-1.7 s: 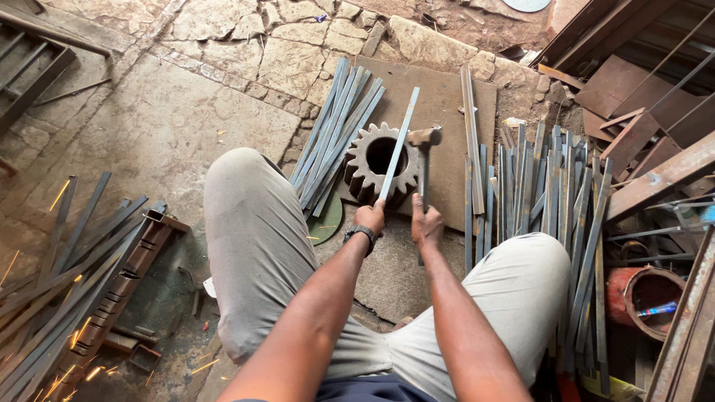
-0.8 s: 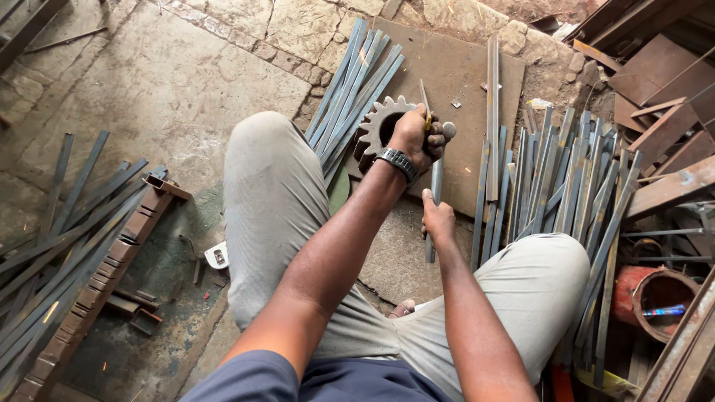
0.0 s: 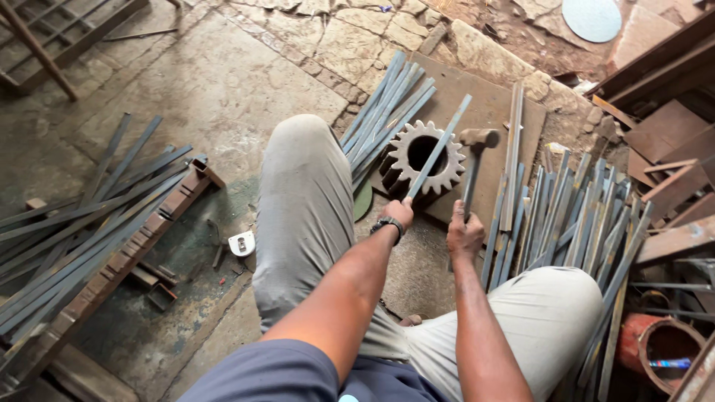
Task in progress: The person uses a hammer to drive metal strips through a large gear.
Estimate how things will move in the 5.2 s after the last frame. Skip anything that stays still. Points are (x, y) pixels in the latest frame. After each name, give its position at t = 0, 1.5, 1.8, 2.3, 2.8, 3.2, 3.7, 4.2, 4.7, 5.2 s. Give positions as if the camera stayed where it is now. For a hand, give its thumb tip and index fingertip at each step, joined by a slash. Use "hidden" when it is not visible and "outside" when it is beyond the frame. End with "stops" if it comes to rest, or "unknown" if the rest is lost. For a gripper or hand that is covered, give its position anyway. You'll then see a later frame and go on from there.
metal-handled hammer: (470, 184) (471, 210) (461, 199) (459, 200) (459, 203) (458, 203) (467, 196) (453, 189) (459, 197) (460, 201)
flat metal strip with yellow tip: (438, 151) (425, 162) (431, 152) (455, 135) (462, 129) (460, 129) (443, 144) (438, 168) (482, 79) (438, 148)
left hand: (409, 197)/(400, 210) (403, 212)/(396, 217) (406, 209)/(405, 218) (456, 144)/(459, 154) (463, 137)/(466, 141) (462, 134)/(465, 141) (418, 194)/(413, 201) (410, 219)/(401, 229) (443, 174)/(431, 165) (414, 189)/(416, 210)
right hand: (460, 201)/(454, 223) (460, 210)/(451, 229) (448, 207)/(444, 228) (443, 214)/(444, 233) (442, 214)/(442, 234) (442, 214)/(442, 233) (460, 207)/(453, 227) (451, 196)/(451, 211) (451, 205)/(452, 221) (450, 206)/(445, 227)

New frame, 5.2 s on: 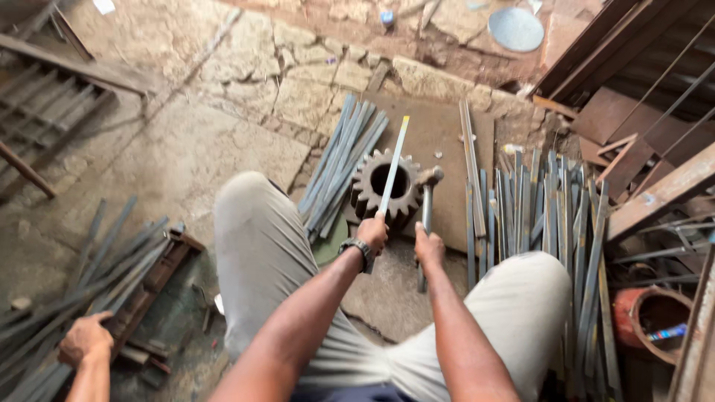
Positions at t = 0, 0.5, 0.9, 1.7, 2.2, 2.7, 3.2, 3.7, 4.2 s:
metal-handled hammer: (427, 214) (428, 215) (433, 213) (539, 186) (446, 192) (438, 201) (459, 166) (501, 167) (503, 189)
flat metal strip with yellow tip: (393, 170) (380, 238) (386, 216) (390, 242) (386, 248) (387, 248) (389, 249) (396, 240) (395, 241)
left hand: (380, 213)/(386, 232) (379, 261)/(380, 286) (377, 243)/(367, 254) (378, 261)/(380, 289) (377, 262)/(380, 291) (376, 262)/(378, 291) (378, 264)/(380, 295) (387, 258)/(385, 278) (388, 255)/(389, 283)
right hand: (419, 221)/(419, 242) (419, 220)/(418, 240) (425, 219)/(421, 239) (499, 207)/(486, 197) (447, 204)/(439, 226) (434, 203)/(439, 221) (461, 195)/(457, 200) (486, 197)/(474, 210) (471, 206)/(462, 207)

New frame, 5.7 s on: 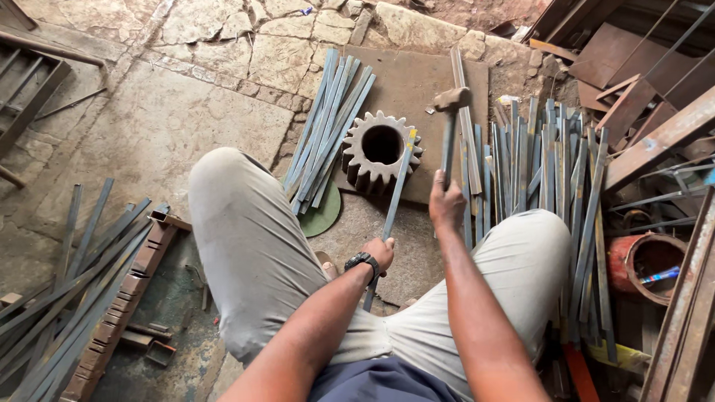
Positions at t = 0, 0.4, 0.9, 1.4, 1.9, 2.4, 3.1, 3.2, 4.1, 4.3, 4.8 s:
metal-handled hammer: (448, 151) (445, 194) (424, 197) (424, 197) (424, 197) (415, 208) (415, 195) (418, 189) (468, 151) (453, 149) (410, 173)
flat metal strip with yellow tip: (391, 214) (395, 191) (346, 123) (332, 104) stops
flat gray metal strip: hidden hidden hidden (473, 195) (451, 163) (402, 134) (415, 99) (415, 101) (416, 111) (412, 106) (414, 102)
left hand: (392, 238)/(386, 258) (387, 218)/(382, 226) (327, 149)/(320, 141) (331, 187)/(314, 186) (376, 161)/(361, 157) (397, 159)/(406, 170) (407, 105)/(423, 121) (408, 107)/(422, 125) (377, 185)/(375, 186) (378, 173)/(378, 174) (380, 174)/(379, 176)
right hand: (441, 173)/(436, 191) (439, 200)/(438, 221) (441, 218)/(456, 213) (450, 235)/(470, 232) (461, 198)/(466, 197) (413, 190)/(419, 189) (395, 226)/(398, 225) (399, 208)/(402, 210) (457, 181)/(453, 197) (447, 190)/(441, 203) (416, 195)/(420, 215)

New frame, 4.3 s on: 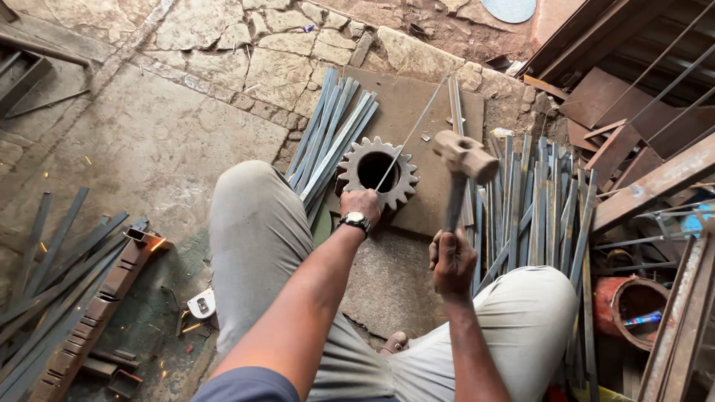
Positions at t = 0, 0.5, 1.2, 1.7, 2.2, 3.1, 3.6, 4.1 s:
metal-handled hammer: (456, 201) (406, 209) (425, 215) (413, 212) stops
flat gray metal strip: (410, 136) (412, 132) (398, 137) (400, 111) (394, 133) (401, 140) (397, 132) (403, 119)
left hand: (372, 200)/(372, 201) (374, 202)/(373, 203) (403, 177)/(407, 188) (374, 110)/(405, 134) (396, 177)/(388, 189) (372, 204)/(370, 208) (395, 158)/(400, 171) (386, 119)/(404, 138)
right hand: (444, 233)/(436, 244) (409, 227)/(412, 247) (419, 222)/(417, 246) (406, 224)/(412, 245) (411, 221)/(411, 243) (410, 224)/(412, 243) (402, 227)/(408, 246) (402, 229)/(409, 248)

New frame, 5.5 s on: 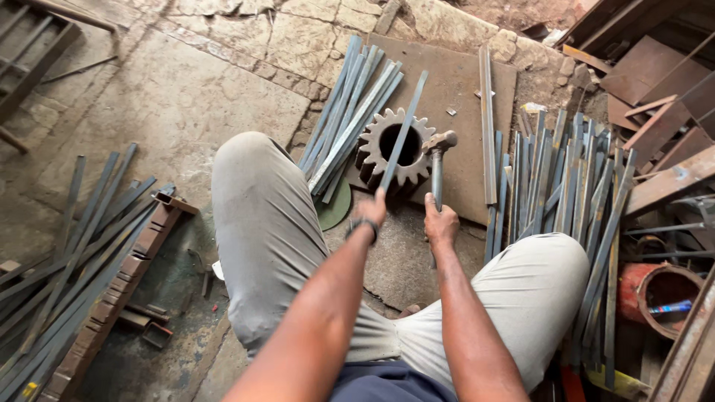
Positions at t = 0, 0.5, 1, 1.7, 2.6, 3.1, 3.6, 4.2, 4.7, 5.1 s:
metal-handled hammer: (437, 186) (430, 156) (439, 175) (436, 176) (429, 163) (432, 172) (434, 160) (435, 162) (435, 166) (434, 180)
flat gray metal strip: (402, 134) (391, 185) (409, 174) (423, 159) (391, 206) (415, 183) (426, 160) (424, 167) (432, 164) (395, 194)
left hand: (381, 189)/(373, 209) (373, 235)/(367, 257) (407, 192)/(413, 210) (418, 162)/(432, 180) (377, 247)/(377, 268) (412, 194)/(425, 215) (422, 158)/(438, 172) (410, 160)/(434, 179) (412, 159)/(461, 171) (390, 227)/(393, 243)
right hand: (428, 195)/(429, 217) (427, 176)/(427, 189) (426, 183)/(435, 199) (425, 203)/(425, 204) (424, 172)/(423, 192) (425, 181)/(427, 200) (425, 184)/(425, 194) (439, 175)/(424, 171) (430, 182)/(423, 180) (426, 188)/(425, 209)

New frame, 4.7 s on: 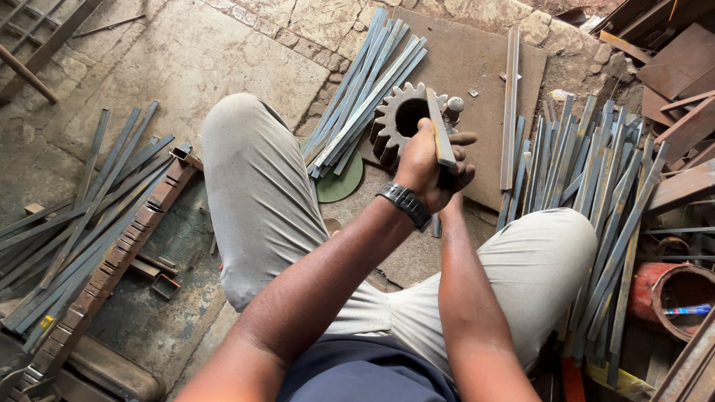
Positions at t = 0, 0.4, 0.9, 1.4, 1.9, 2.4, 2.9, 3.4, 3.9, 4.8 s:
metal-handled hammer: (449, 140) (447, 155) (474, 117) (452, 132) (460, 146) (457, 143) (456, 146) (466, 138) (444, 125) (457, 145)
flat gray metal strip: (440, 127) (407, 168) (400, 170) (396, 179) (435, 153) (446, 131) (448, 135) (406, 169) (405, 172) (448, 138)
left hand: (420, 121)/(469, 135) (399, 200)/(401, 217) (385, 207)/(377, 229) (383, 212)/(372, 232) (427, 155)/(439, 171) (430, 123)/(450, 135) (439, 129)/(457, 141) (391, 203)/(387, 228) (390, 206)/(386, 227) (438, 122)/(453, 142)
right hand: (442, 156)/(436, 154) (438, 162)/(436, 185) (464, 142)/(452, 161) (440, 136)/(442, 156) (451, 151)/(457, 171) (446, 162)/(448, 174) (446, 162)/(447, 169) (459, 148)/(453, 173) (445, 133)/(447, 155) (449, 163)/(449, 173)

